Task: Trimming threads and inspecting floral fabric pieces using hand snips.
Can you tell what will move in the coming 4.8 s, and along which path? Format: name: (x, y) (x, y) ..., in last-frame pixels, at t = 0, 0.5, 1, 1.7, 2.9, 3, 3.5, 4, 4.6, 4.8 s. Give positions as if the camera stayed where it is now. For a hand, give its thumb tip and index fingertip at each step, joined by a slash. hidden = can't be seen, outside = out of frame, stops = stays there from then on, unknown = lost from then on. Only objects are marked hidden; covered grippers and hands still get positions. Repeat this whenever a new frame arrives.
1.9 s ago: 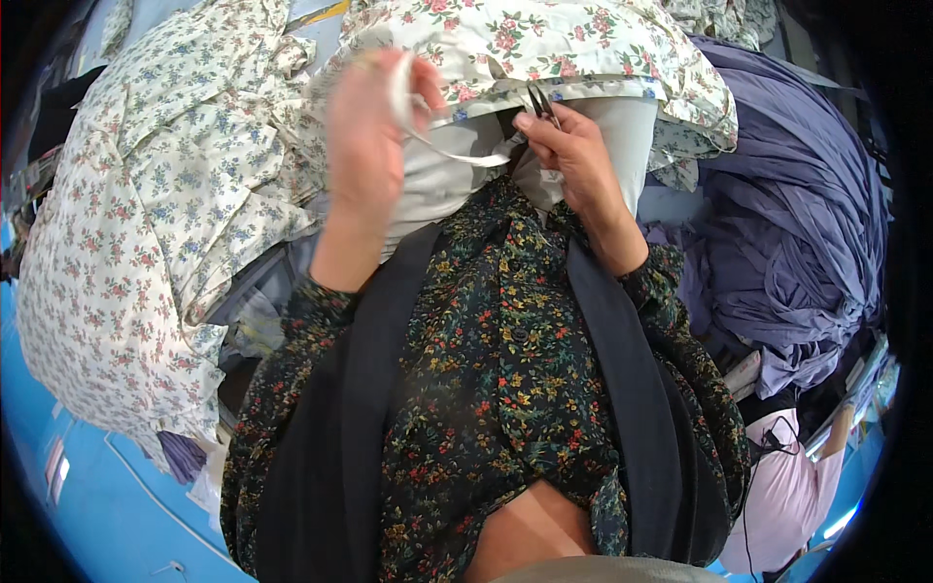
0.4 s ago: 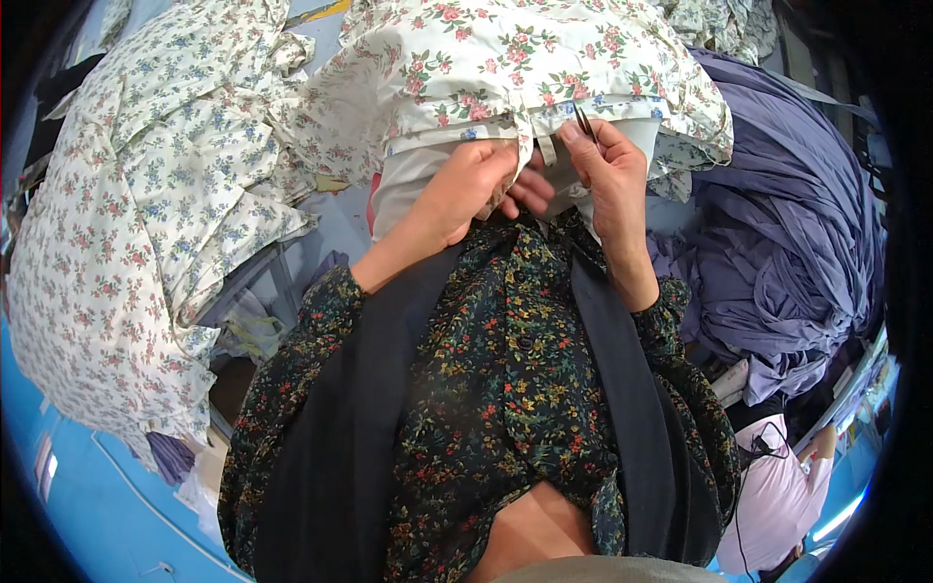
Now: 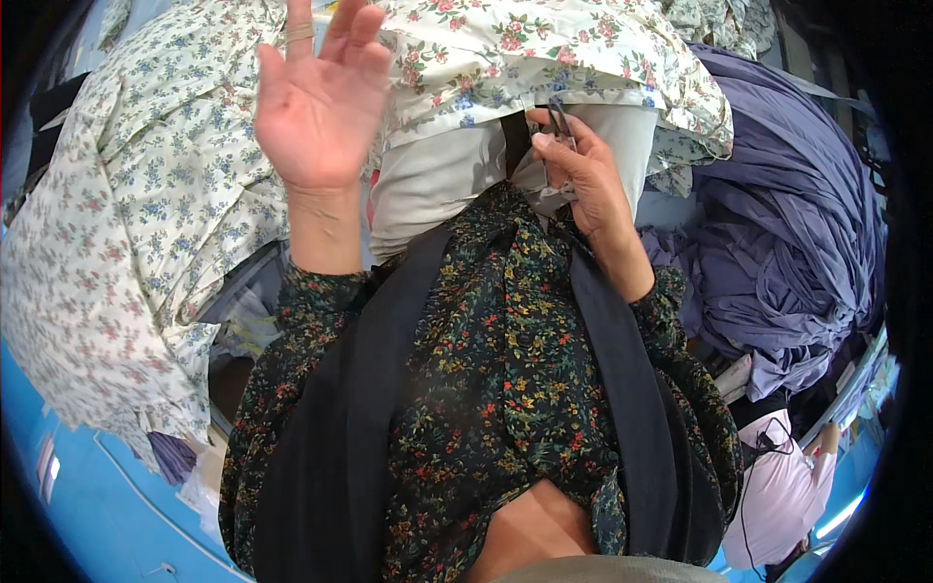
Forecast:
black thread snips: (561, 125) (573, 133) (563, 103) (589, 147) (600, 141) (597, 142) (630, 113) (572, 147) (610, 159) (609, 153)
white floral fabric piece with ties: (525, 52) (525, 48) (521, 28) (529, 50) (543, 47) (543, 46) (536, 48) (537, 48) (545, 30) (555, 31)
left hand: (293, 42)/(353, 15) (498, 103)/(506, 94) (502, 83)/(506, 79) (531, 154)/(555, 135) (549, 134)/(556, 119) (550, 137)/(550, 130) (546, 141)/(542, 133) (548, 140)/(542, 132) (494, 75)/(502, 60) (542, 113)/(544, 99)
right hand: (540, 135)/(532, 118) (571, 136)/(552, 138) (547, 101)/(562, 93) (568, 163)/(560, 153) (580, 147)/(579, 137) (577, 150)/(576, 141) (598, 130)/(591, 127) (573, 143)/(575, 144) (585, 166)/(580, 160) (584, 163)/(580, 157)

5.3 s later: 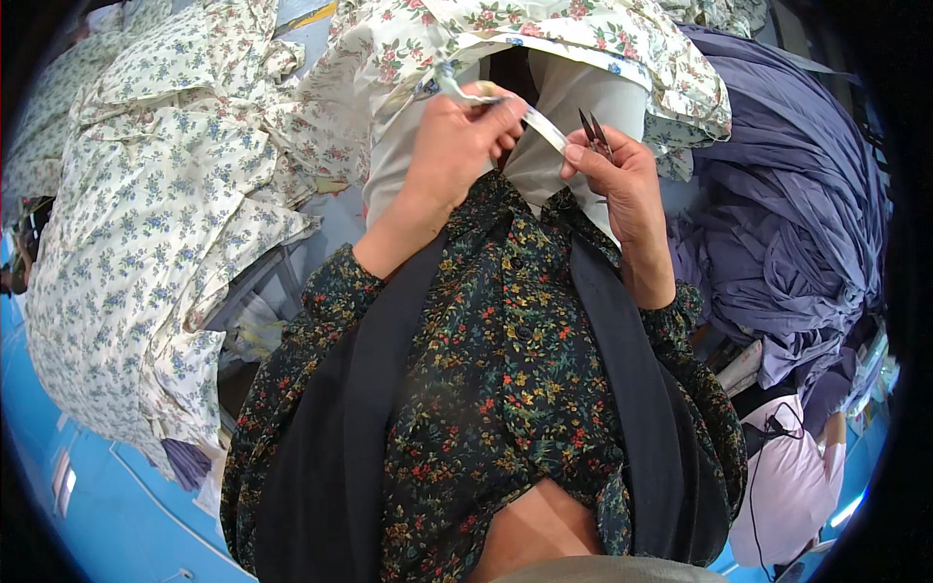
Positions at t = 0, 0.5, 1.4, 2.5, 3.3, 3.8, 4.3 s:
black thread snips: (595, 137) (601, 126) (608, 114) (574, 127) (595, 112) (567, 144) (567, 137)
left hand: (524, 108)/(525, 114) (527, 115)/(530, 116) (532, 132)/(524, 135) (535, 123)/(539, 123) (536, 141)/(533, 142) (528, 124)/(526, 137) (540, 128)/(540, 136)
right hand: (575, 151)/(571, 143) (584, 141)/(571, 139) (580, 126)/(577, 126) (558, 134)/(554, 143) (588, 131)/(577, 140) (564, 146)/(566, 141) (555, 144)/(556, 151)

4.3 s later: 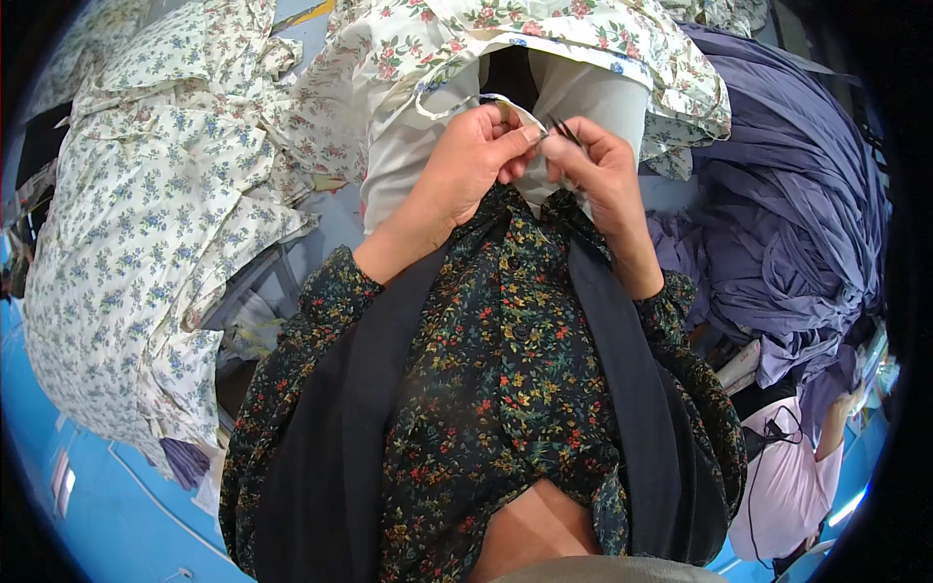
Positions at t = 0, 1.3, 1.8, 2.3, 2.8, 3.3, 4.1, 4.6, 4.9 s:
black thread snips: (567, 136) (550, 106) (566, 97) (556, 110) (594, 141) (567, 134) (556, 132) (614, 95) (633, 30)
white floral fabric piece with ties: (528, 20) (518, 19) (522, 24) (524, 24) (524, 21) (528, 20) (524, 22) (515, 15) (490, 21)
left hand: (540, 126)/(539, 134) (499, 99)/(513, 110) (520, 128)/(519, 128) (529, 132)/(530, 130) (521, 116)/(532, 121) (525, 121)/(533, 124) (522, 121)/(531, 122) (508, 116)/(521, 126) (425, 114)/(362, 43)
right hand: (555, 143)/(555, 149) (528, 118)/(525, 116) (559, 120)/(558, 126) (543, 132)/(539, 132) (598, 111)/(582, 114) (564, 131)/(563, 138) (555, 135)/(560, 137) (607, 100)/(607, 91) (619, 25)/(620, 3)

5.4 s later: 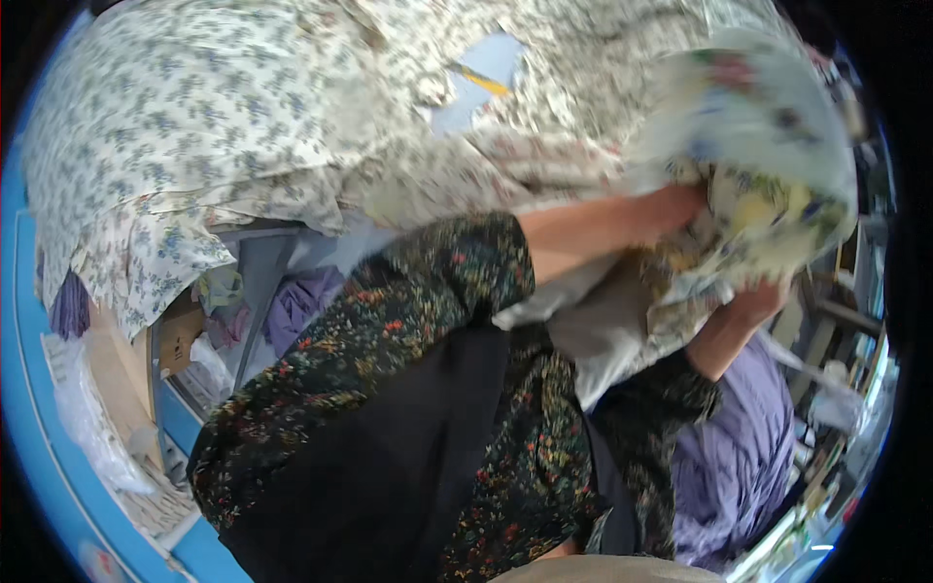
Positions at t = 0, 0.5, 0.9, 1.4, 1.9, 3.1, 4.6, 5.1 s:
black thread snips: (712, 299) (731, 300) (741, 301) (726, 232) (705, 138) hidden (624, 180) hidden
white floral fabric piece with ties: (722, 168) (643, 145) outside (260, 66) stops
white floral fabric piece with ties: hidden outside outside outside (765, 100) (659, 150) (551, 26) (525, 56)
left hand: (694, 206)/(689, 141) (562, 20)/outside unknown
right hand: (783, 262)/(771, 237) (782, 152)/(765, 120) (754, 290)/(752, 276) (721, 225)/(714, 220) (727, 135)/(721, 134) (699, 235)/(699, 236) (605, 189)/(611, 182) (806, 249)/(812, 247)

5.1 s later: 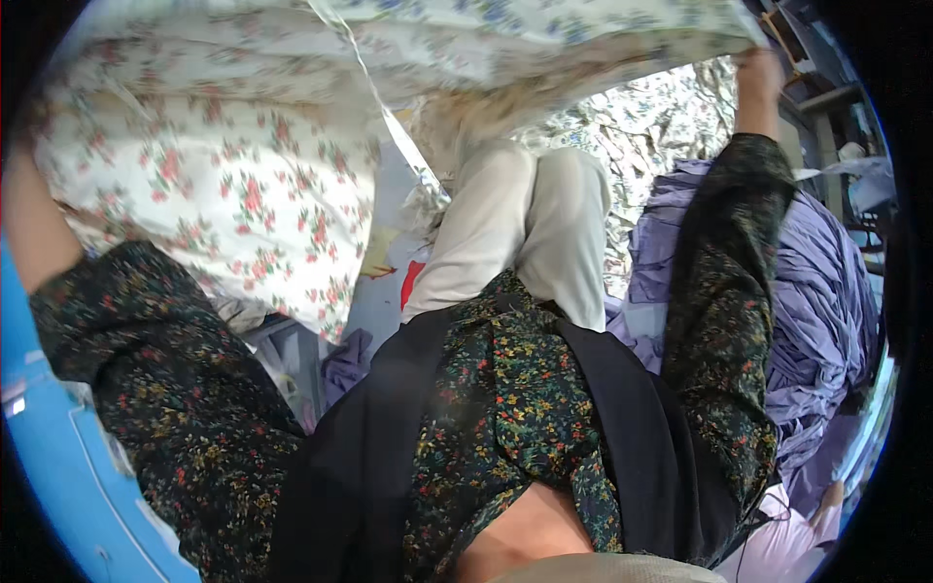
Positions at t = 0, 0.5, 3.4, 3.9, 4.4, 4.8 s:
white floral fabric piece with ties: (343, 95) (532, 127) (649, 103) (670, 91) (562, 81) (509, 157)
left hand: (89, 88)/(115, 74) (181, 145)/(197, 148) (503, 202)/(496, 218) (533, 25)/(552, 33) (258, 168)/(317, 159) (538, 264)/(515, 262)
right hand: (745, 58)/(748, 52) (731, 35)/(763, 44) unknown

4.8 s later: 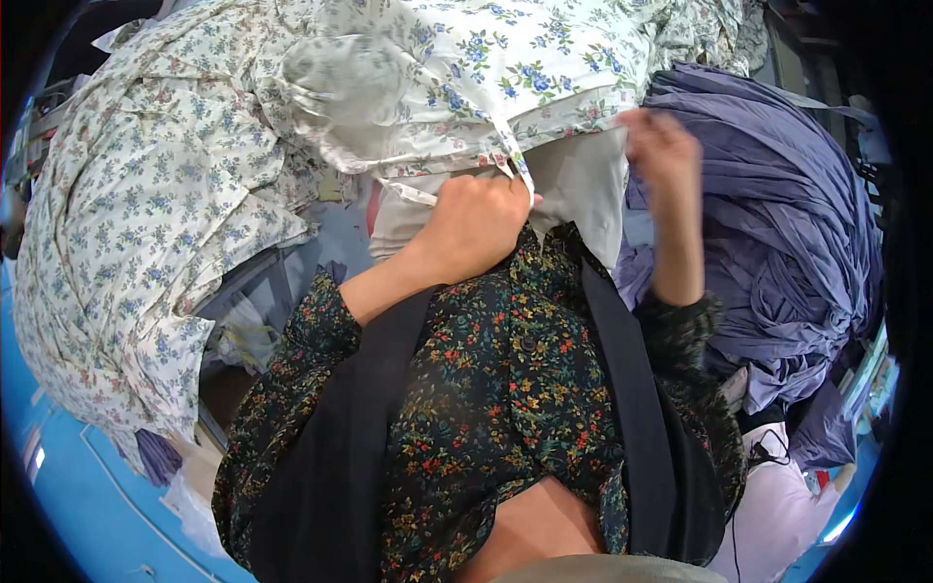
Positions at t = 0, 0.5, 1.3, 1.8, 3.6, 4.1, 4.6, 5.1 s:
black thread snips: hidden (572, 178) (595, 200) (563, 199) (608, 198) (621, 210) (648, 218) (609, 185)
white floral fabric piece with ties: (488, 80) (503, 91) (509, 86) (521, 75) (525, 55) (539, 64) (564, 81) (541, 89)
left hand: (534, 205)/(507, 204) (530, 151)/(538, 159) (509, 141)/(528, 144) (504, 145)/(511, 131) (505, 75)/(550, 85) (490, 72)/(517, 56) (494, 75)/(496, 45) (455, 66)/(465, 62)
right hand: (635, 117)/(622, 120) (551, 184)/(549, 186) (590, 196)/(595, 174) (550, 214)/(532, 208) (578, 203)/(566, 199) (601, 211)/(588, 212) (628, 231)/(615, 204) (585, 193)/(575, 178)

